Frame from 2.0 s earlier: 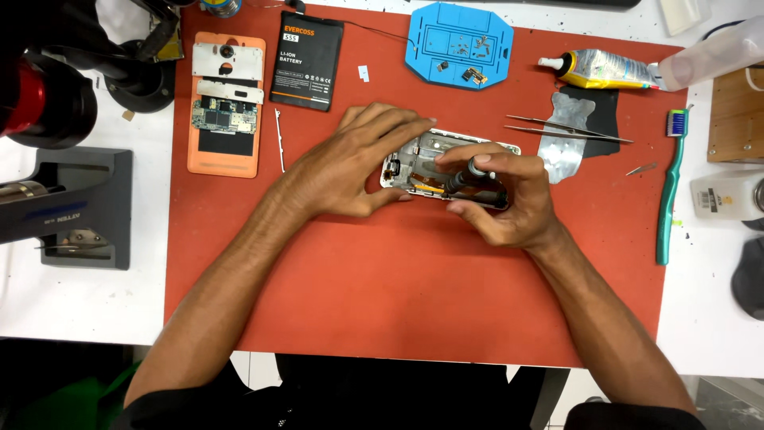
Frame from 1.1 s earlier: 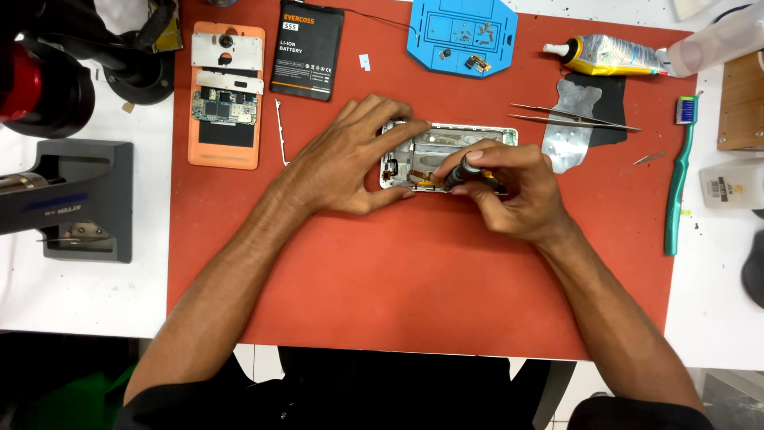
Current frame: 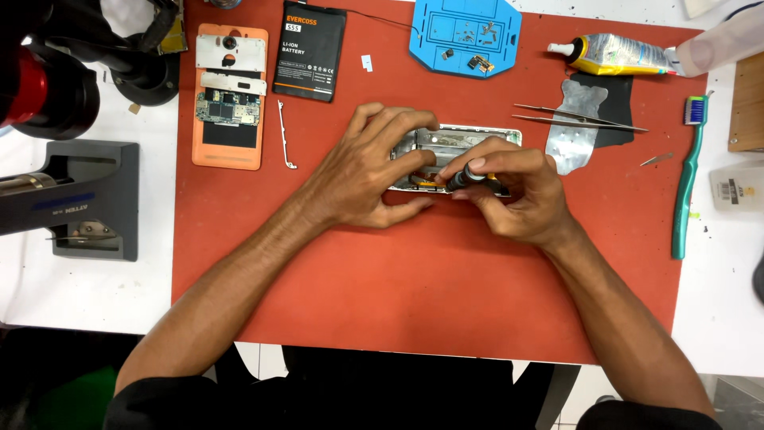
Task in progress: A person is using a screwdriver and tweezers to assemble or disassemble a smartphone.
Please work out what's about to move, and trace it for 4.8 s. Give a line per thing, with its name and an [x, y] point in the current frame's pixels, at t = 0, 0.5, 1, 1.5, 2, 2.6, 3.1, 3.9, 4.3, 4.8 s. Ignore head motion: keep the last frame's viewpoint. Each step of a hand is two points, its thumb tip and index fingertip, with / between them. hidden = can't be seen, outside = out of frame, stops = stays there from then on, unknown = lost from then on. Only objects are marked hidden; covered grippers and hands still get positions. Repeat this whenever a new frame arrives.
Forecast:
dark precision screwdriver: [464, 177] [461, 177] [464, 172] [469, 161] [501, 119] [458, 1] outside [460, 148] [484, 147] [475, 188]
left hand: [431, 199]/[427, 164] [434, 195]/[440, 149] [429, 198]/[428, 117] [419, 200]/[418, 125] [421, 199]/[417, 124] [421, 194]/[415, 123] [415, 197]/[416, 121] [397, 209]/[417, 126] [400, 201]/[421, 112] [400, 203]/[421, 120]
right hand: [457, 187]/[482, 167] [451, 188]/[478, 168] [444, 195]/[482, 160] [456, 180]/[491, 138] [477, 135]/[512, 74] outside outside [446, 164]/[491, 124] [473, 159]/[496, 107] [469, 197]/[452, 158]

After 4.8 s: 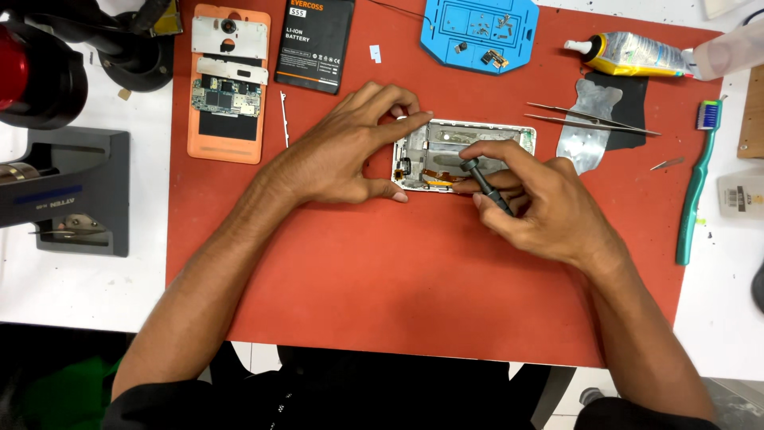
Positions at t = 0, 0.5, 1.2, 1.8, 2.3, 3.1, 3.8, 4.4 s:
dark precision screwdriver: [489, 191] [485, 212] [499, 194] [500, 188] [501, 189] [501, 190] [513, 185] [513, 184]
left hand: [410, 204]/[435, 118] [407, 207]/[429, 123] [408, 206]/[429, 123] [408, 206]/[429, 123] [395, 202]/[431, 120] [392, 196]/[425, 128] [404, 204]/[409, 144] [408, 206]/[402, 147]
right hand: [483, 200]/[467, 160] [477, 220]/[453, 177] [475, 198]/[462, 187] [469, 193]/[462, 187] [477, 196]/[465, 195] [471, 196]/[463, 181] [497, 185]/[479, 179] [499, 185]/[481, 182]

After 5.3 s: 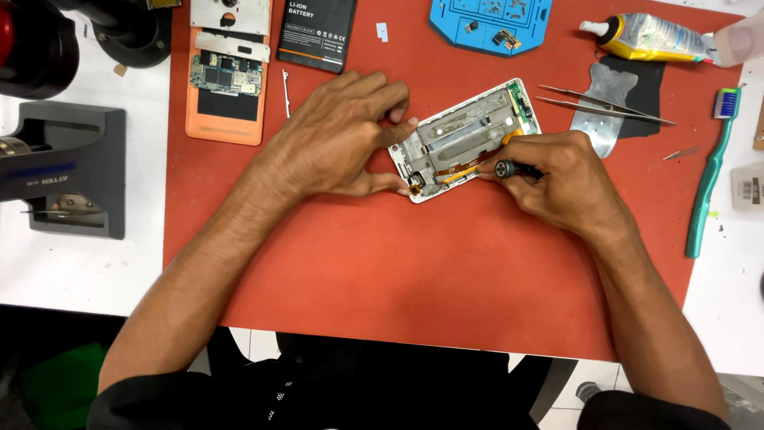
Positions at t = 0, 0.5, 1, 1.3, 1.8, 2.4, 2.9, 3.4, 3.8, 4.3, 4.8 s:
white smartphone frame with orange ribbon cable: [463, 140] [462, 140] [463, 140] [465, 140] [472, 141] [454, 127] [452, 123] [456, 128] [467, 138] [473, 143] [490, 165]
dark precision screwdriver: [521, 170] [523, 170] [548, 145] [555, 141] [578, 118] [546, 143] [522, 157] [517, 166] [514, 175] [517, 180] [514, 184]
left hand: [414, 191]/[397, 132] [406, 196]/[404, 134] [393, 194]/[396, 172] [389, 191]/[396, 171] [396, 189]/[432, 127] [422, 144]/[385, 154] [426, 144]/[400, 157] [433, 153]/[406, 164] [440, 169]/[417, 182] [447, 188]/[424, 197] [464, 217]/[448, 218]
right hand: [508, 169]/[487, 168] [509, 171]/[489, 162] [517, 135]/[508, 122] [511, 131]/[532, 95] [539, 113]/[545, 111] [504, 142]/[497, 144] [481, 162]/[476, 150] [479, 163]/[476, 157] [489, 165]/[489, 170] [497, 161]/[493, 161] [495, 166]/[500, 175]

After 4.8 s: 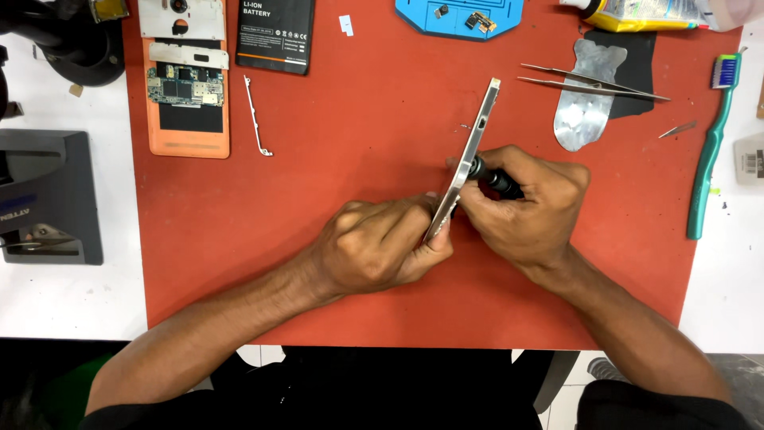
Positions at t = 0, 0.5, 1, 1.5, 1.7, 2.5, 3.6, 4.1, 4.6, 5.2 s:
white smartphone frame with orange ribbon cable: [464, 161] [458, 151] [436, 127] [425, 110] [429, 107] [441, 107] [425, 141] [435, 116] [435, 101] [437, 100]
dark precision screwdriver: [494, 178] [500, 173] [503, 146] [511, 131] [516, 129] [510, 145] [510, 151] [513, 150] [513, 147] [513, 143]
left hand: [440, 219]/[425, 221] [431, 208]/[418, 215] [417, 181]/[400, 196] [397, 146]/[391, 168] [397, 139]/[380, 163] [394, 123]/[398, 132] [406, 141]/[436, 143] [392, 123]/[406, 135] [385, 120]/[395, 118] [389, 121]/[396, 118]
right hand: [473, 160]/[479, 169] [478, 159]/[468, 158] [466, 141]/[458, 139] [483, 129]/[476, 120] [489, 127]/[493, 125] [501, 156]/[501, 145] [505, 181]/[514, 155] [515, 188]/[515, 150] [502, 179]/[513, 142] [511, 174]/[515, 137]

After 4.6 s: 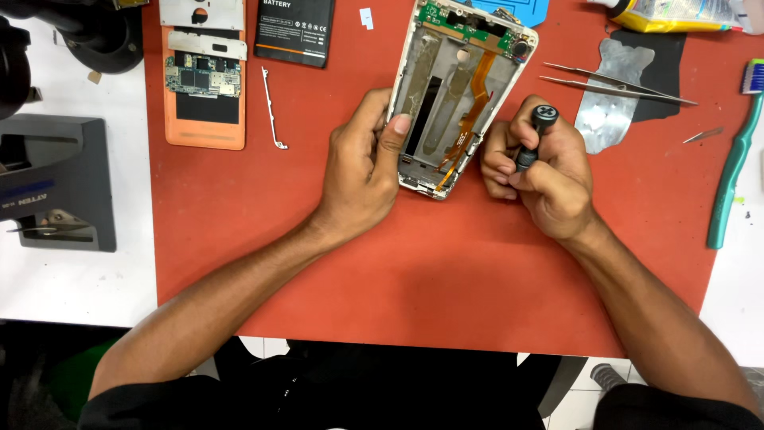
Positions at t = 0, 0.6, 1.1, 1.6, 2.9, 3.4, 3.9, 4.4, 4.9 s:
white smartphone frame with orange ribbon cable: [454, 99] [456, 98] [455, 96] [449, 103] [449, 96] [396, 66] [395, 70] [414, 90] [416, 110]
dark precision screwdriver: [530, 148] [530, 144] [530, 144] [531, 143] [569, 125] [505, 133] [518, 144] stops
flat silver metal pry tool: [612, 96] [612, 96] [612, 96] [612, 96] [612, 96] [612, 96] [612, 96] [612, 96] [562, 114]
left hand: [402, 117]/[412, 115] [406, 118]/[413, 115] [405, 118]/[414, 112] [399, 111]/[416, 110] [400, 113]/[411, 108] [390, 101]/[372, 73] [392, 102]/[370, 64] [401, 108]/[388, 71] [389, 86]/[413, 86]
right hand: [519, 181]/[532, 143] [528, 176]/[534, 138] [534, 175]/[532, 138] [523, 182]/[534, 139] [570, 161]/[578, 112] [488, 141]/[502, 118] [593, 124]/[586, 120] [596, 147]/[576, 106] [581, 134]/[577, 108]

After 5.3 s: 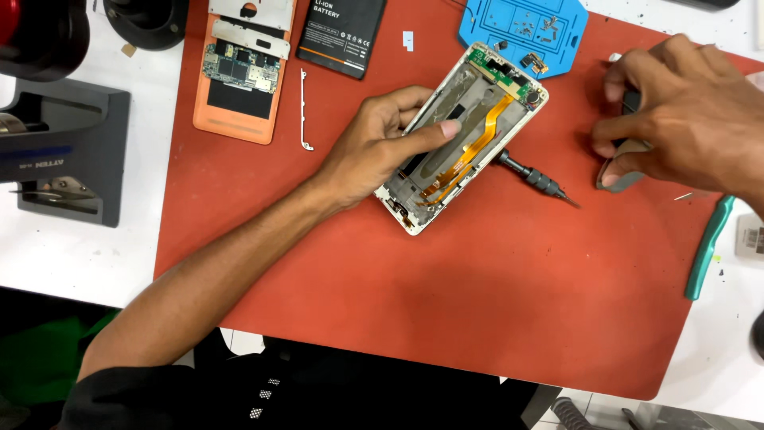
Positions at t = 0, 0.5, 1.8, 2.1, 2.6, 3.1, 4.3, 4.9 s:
white smartphone frame with orange ribbon cable: [461, 139] [463, 132] [442, 104] [434, 114] [454, 134] [456, 131] [477, 134] [483, 142]
flat silver metal pry tool: [625, 143] [636, 125] [487, 217] [494, 217] [480, 229] [484, 225] [468, 224] [474, 229]
steel tweezers: [660, 143] [679, 150] [668, 145] stops
left hand: [452, 128]/[463, 113] [459, 150]/[472, 109] [459, 150]/[439, 94] [439, 153]/[455, 100] [454, 184]/[470, 129] [460, 183]/[466, 114] [480, 187]/[470, 115] [478, 189]/[476, 117]
right hand: [610, 169]/[612, 151] [609, 114]/[646, 97] [469, 187]/[461, 204] [445, 217]/[453, 223] [436, 225]/[443, 233] [448, 221]/[448, 222] [469, 213]/[464, 202] [475, 210]/[464, 186]

